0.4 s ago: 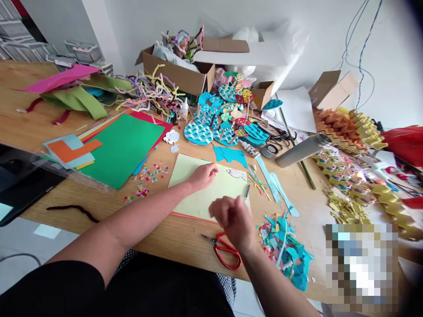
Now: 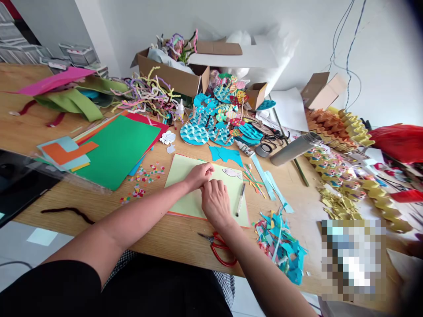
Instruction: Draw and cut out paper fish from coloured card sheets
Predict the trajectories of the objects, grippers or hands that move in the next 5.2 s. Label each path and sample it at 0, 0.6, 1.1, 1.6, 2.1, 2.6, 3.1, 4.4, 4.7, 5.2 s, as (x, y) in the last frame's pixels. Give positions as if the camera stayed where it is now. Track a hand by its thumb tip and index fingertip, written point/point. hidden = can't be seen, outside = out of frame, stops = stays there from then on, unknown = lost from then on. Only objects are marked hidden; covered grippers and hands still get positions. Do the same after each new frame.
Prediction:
right hand: (205, 191)/(203, 193) (195, 193)/(193, 196) (211, 231)/(211, 226) (227, 251)/(228, 228) (166, 249)/(165, 208) (186, 231)/(171, 209) (200, 205)/(180, 213) (207, 215)/(190, 218) (210, 250)/(195, 259) (198, 257)/(183, 254)

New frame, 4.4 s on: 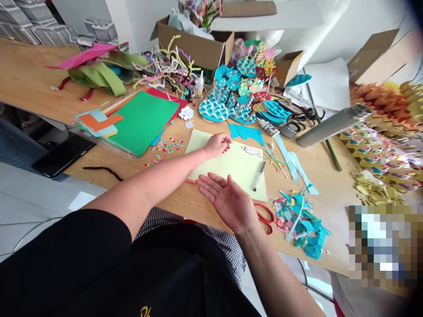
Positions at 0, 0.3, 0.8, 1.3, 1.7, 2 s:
right hand: (228, 177)/(210, 179) (228, 211)/(213, 216) (217, 213)/(203, 211) (197, 240)/(202, 202) (213, 206)/(208, 188) (235, 233)/(223, 228)

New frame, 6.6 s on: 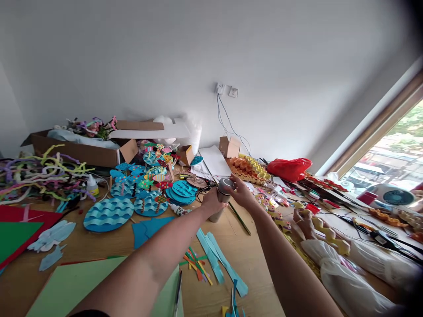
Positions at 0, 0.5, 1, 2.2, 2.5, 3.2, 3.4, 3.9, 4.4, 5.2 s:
white pen with black tip: (178, 295) (178, 295) (178, 295) (184, 295) outside outside stops
pale paper fish template: hidden hidden (168, 255) (168, 255) (168, 255) (161, 256) (169, 235) (112, 240) (110, 243) (110, 243)
grey thermos flask: (219, 204) (208, 201) (205, 201) (207, 198) stops
grey thermos lid: (227, 185) (215, 183) stops
left hand: (227, 206)/(222, 192) (216, 201)/(210, 188) (213, 208)/(209, 192) outside outside outside outside outside outside outside
right hand: (222, 186)/(228, 175) (215, 182)/(219, 173) (204, 178)/(220, 173) (200, 301)/(195, 297) (170, 277)/(168, 284) (160, 260)/(163, 252) (164, 236)/(169, 234) (118, 236)/(113, 236) (139, 221)/(138, 221) outside

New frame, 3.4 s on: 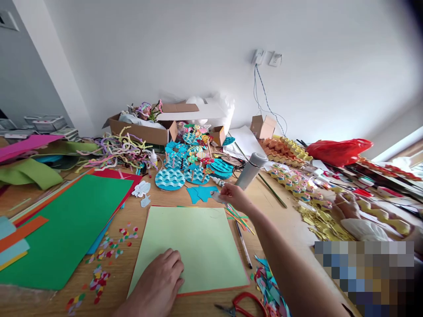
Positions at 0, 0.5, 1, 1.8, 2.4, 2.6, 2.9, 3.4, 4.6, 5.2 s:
white pen with black tip: (243, 244) (243, 244) (243, 244) (243, 244) (247, 251) (245, 249) (250, 214) (225, 198) stops
pale paper fish template: (219, 198) (177, 197) stops
left hand: (177, 278)/(183, 283) (180, 279)/(184, 277) (177, 276)/(183, 281) (182, 277)/(182, 283) (180, 282)/(184, 285) (184, 281)/(185, 282) (211, 252)/(208, 249) (216, 236)/(214, 228) (219, 235)/(214, 225) (219, 236)/(214, 225)
right hand: (218, 197)/(222, 196) (182, 194)/(179, 194) (201, 184)/(199, 185) (236, 284)/(232, 275) (247, 241)/(241, 243) (246, 241)/(244, 245) (237, 217)/(238, 219) (215, 206)/(217, 206) (214, 203)/(216, 206) (214, 204)/(216, 210)

